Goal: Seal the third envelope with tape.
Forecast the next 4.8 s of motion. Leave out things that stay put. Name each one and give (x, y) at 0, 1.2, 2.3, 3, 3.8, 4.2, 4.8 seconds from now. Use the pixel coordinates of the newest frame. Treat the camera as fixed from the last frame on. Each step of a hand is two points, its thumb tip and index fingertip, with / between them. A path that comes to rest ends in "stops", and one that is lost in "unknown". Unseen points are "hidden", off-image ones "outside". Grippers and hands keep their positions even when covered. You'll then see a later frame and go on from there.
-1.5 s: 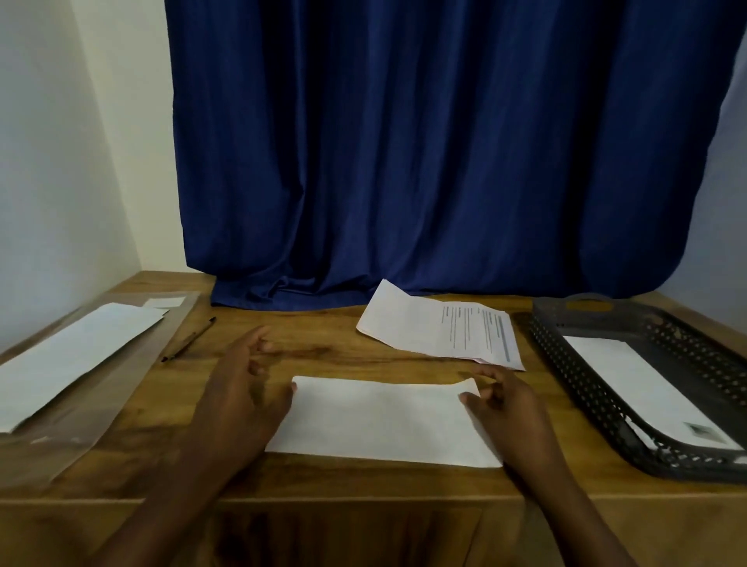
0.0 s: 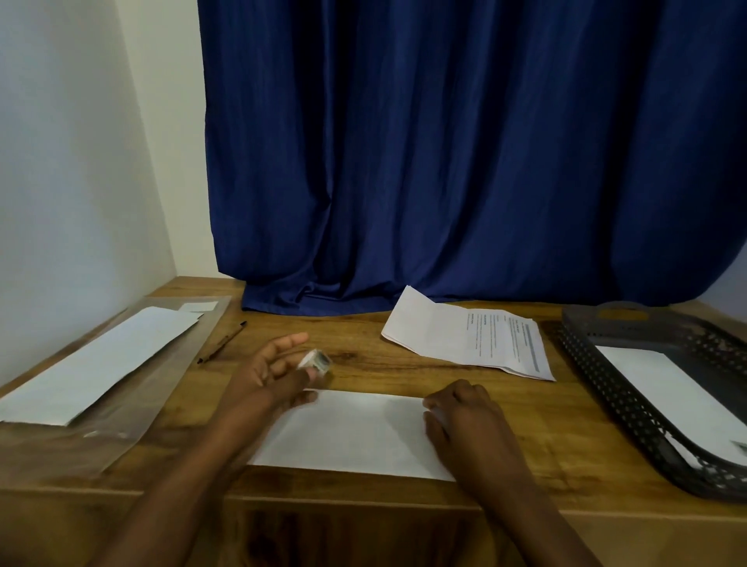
small roll of patterned tape: (314, 365) (390, 401) (385, 401) (383, 404) (369, 390) (261, 371) (220, 382)
piece of patterned tape: hidden hidden (405, 400) (405, 410) (428, 392) (414, 400) (418, 398)
left hand: (315, 373)/(306, 336) (399, 419)/(383, 367) (398, 414)/(379, 368) (400, 418)/(381, 373) (375, 402)/(365, 362) (275, 375)/(258, 344) (355, 414)/(354, 372)
right hand: (424, 409)/(423, 391) (410, 408)/(405, 401) (402, 414)/(403, 393) (412, 409)/(405, 407) (431, 389)/(427, 391) (423, 398)/(415, 401) (429, 396)/(421, 398)

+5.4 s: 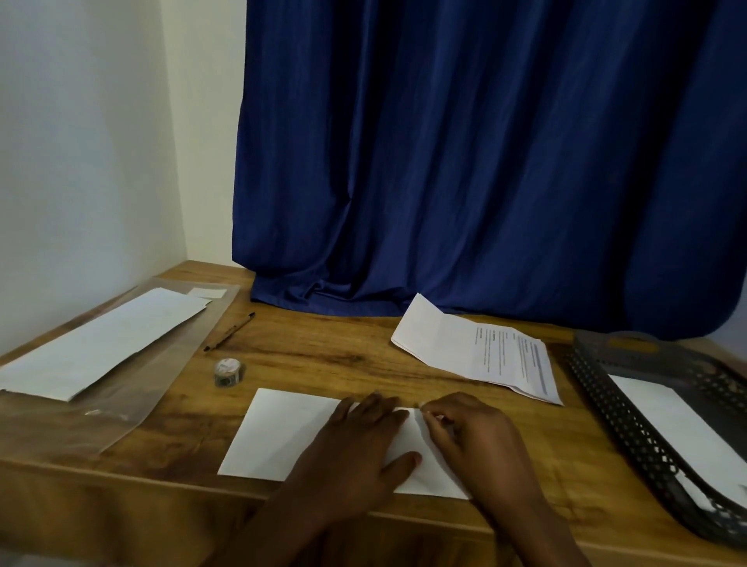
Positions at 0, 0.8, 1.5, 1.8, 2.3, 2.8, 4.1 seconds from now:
white envelope: (344, 443) (344, 443) (344, 443) (344, 443) (344, 443) (349, 442) (703, 427)
piece of patterned tape: (421, 410) (419, 420) (417, 423) (418, 424) (423, 422) (423, 422) outside
left hand: (419, 452)/(410, 401) (417, 454)/(411, 400) (418, 456)/(408, 393) (419, 457)/(407, 392) (420, 458)/(407, 391) (425, 460)/(407, 380) (467, 458)/(450, 405)
right hand: (424, 417)/(417, 411) (418, 441)/(408, 429) (424, 441)/(407, 425) (423, 433)/(408, 412) (432, 448)/(424, 404) (415, 389)/(403, 376) (740, 439)/outside

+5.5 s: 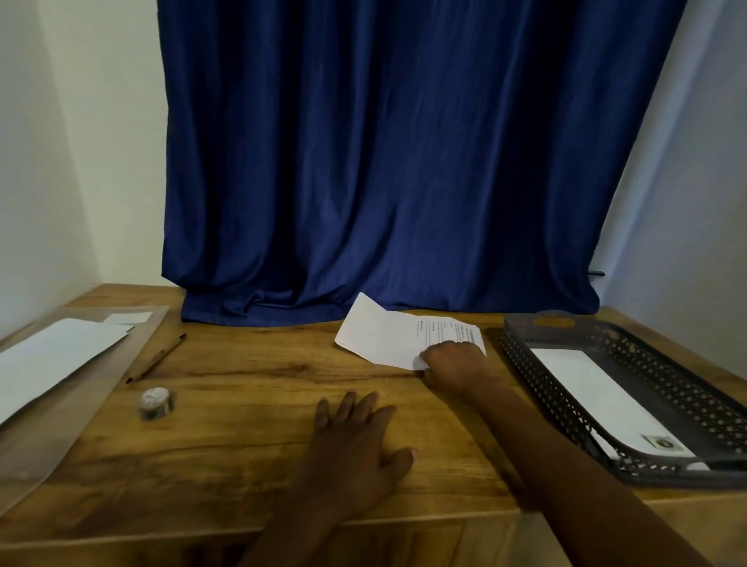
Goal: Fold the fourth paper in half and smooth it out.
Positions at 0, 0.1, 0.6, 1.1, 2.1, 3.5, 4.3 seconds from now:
printed sheet of paper: (411, 338) (409, 334) (407, 345) (358, 447) stops
left hand: (412, 451)/(395, 403) (411, 451)/(395, 403) (410, 438)/(394, 393) (353, 425)/(344, 377) (330, 426)/(325, 386) (320, 420)/(311, 380) (323, 417)/(313, 378)
right hand: (422, 366)/(425, 355) (420, 362)/(426, 356) (421, 372)/(425, 372) (384, 520)/(371, 501) (380, 420)/(390, 386) (323, 424)/(325, 391) (336, 447)/(347, 400)

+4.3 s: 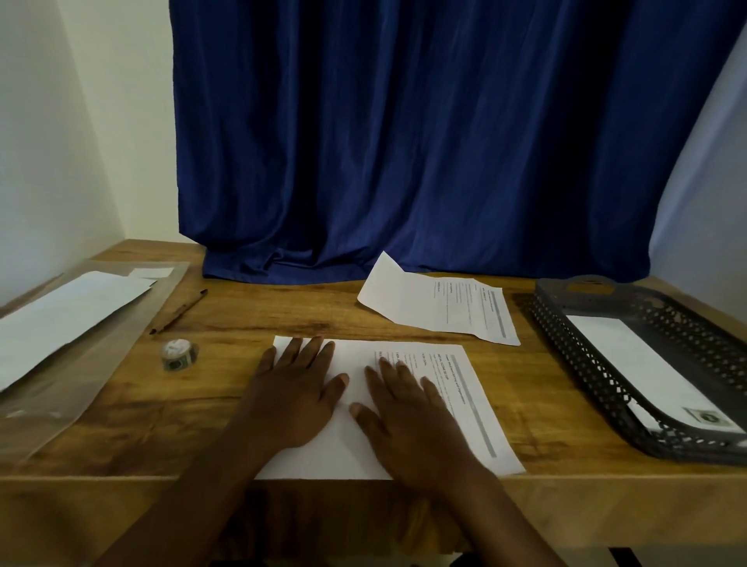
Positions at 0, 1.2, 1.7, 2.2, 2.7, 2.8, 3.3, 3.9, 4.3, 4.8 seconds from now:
printed sheet of paper: (373, 407) (373, 407) (371, 417) (376, 397) (391, 375) (389, 381) (388, 384) (386, 383) stops
left hand: (343, 374)/(333, 336) (311, 424)/(300, 364) (320, 439)/(299, 412) (189, 331)/(269, 351) (349, 379)/(306, 311) (352, 390)/(316, 316) (364, 389)/(357, 343) (379, 434)/(381, 370) (378, 407)/(371, 360) (421, 411)/(417, 367)
right hand: (356, 404)/(367, 359) (417, 394)/(427, 357) outside/(338, 472) (425, 436)/(414, 399) (434, 377)/(489, 322) (429, 384)/(473, 326) (429, 389)/(421, 363) (344, 393)/(353, 354) (404, 393)/(412, 357) (423, 393)/(436, 357)

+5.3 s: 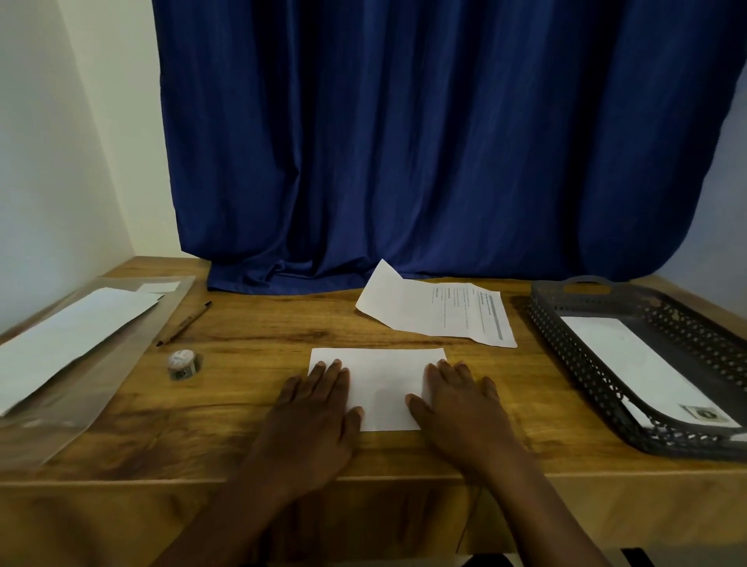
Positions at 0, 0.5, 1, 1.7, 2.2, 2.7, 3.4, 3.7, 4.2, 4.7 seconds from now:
printed sheet of paper: (381, 388) (376, 388) (386, 399) (387, 425) (371, 381) (371, 401) (370, 398) (369, 400) (369, 402) (390, 419)
left hand: (362, 405)/(349, 359) (359, 405)/(348, 359) (382, 437)/(354, 367) (332, 402)/(359, 401) (321, 354)/(337, 347) (329, 421)/(337, 374) (363, 421)/(364, 370) (354, 415)/(360, 368) (330, 408)/(318, 362) (332, 408)/(315, 354)
right hand: (410, 390)/(427, 356) (384, 384)/(401, 350) (407, 422)/(408, 373) (445, 418)/(424, 392) (418, 346)/(406, 333) (414, 430)/(397, 400) (362, 400)/(363, 356) (348, 406)/(364, 365) (388, 410)/(406, 357) (378, 433)/(373, 385)

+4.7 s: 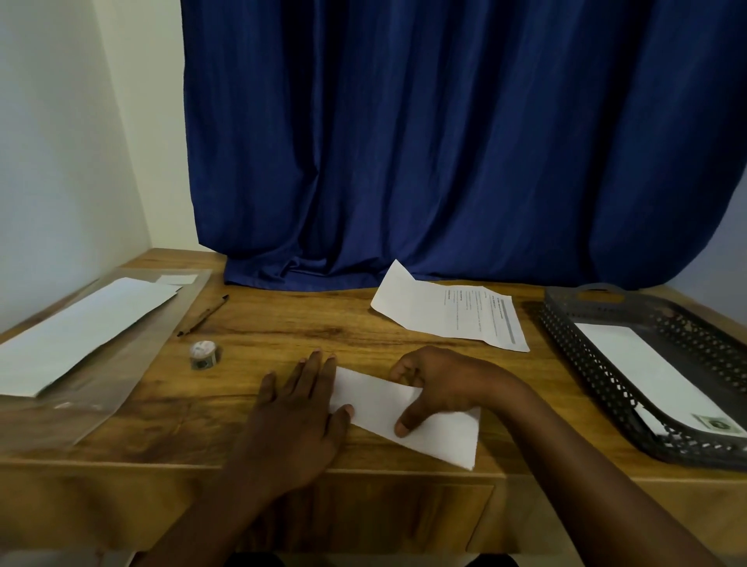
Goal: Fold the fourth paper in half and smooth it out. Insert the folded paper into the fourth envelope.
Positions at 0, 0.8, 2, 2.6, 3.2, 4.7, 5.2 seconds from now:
printed sheet of paper: (405, 416) (387, 383) (391, 386) (393, 396) (463, 419) (454, 419) (463, 385)
white envelope with crumpled flap: (81, 331) (81, 331) (84, 325) (207, 223) (387, 351) (371, 350) (357, 336)
left hand: (348, 403)/(332, 350) (335, 393)/(333, 361) (66, 314)/(55, 333) (172, 242)/(191, 239) (433, 395)/(430, 391) (428, 424)/(448, 330) (420, 398)/(424, 311)
right hand: (394, 429)/(388, 383) (383, 359)/(385, 361) (383, 365)/(391, 358) (382, 371)/(372, 371) (462, 360)/(444, 377) (432, 374)/(437, 393) (469, 372)/(486, 330)

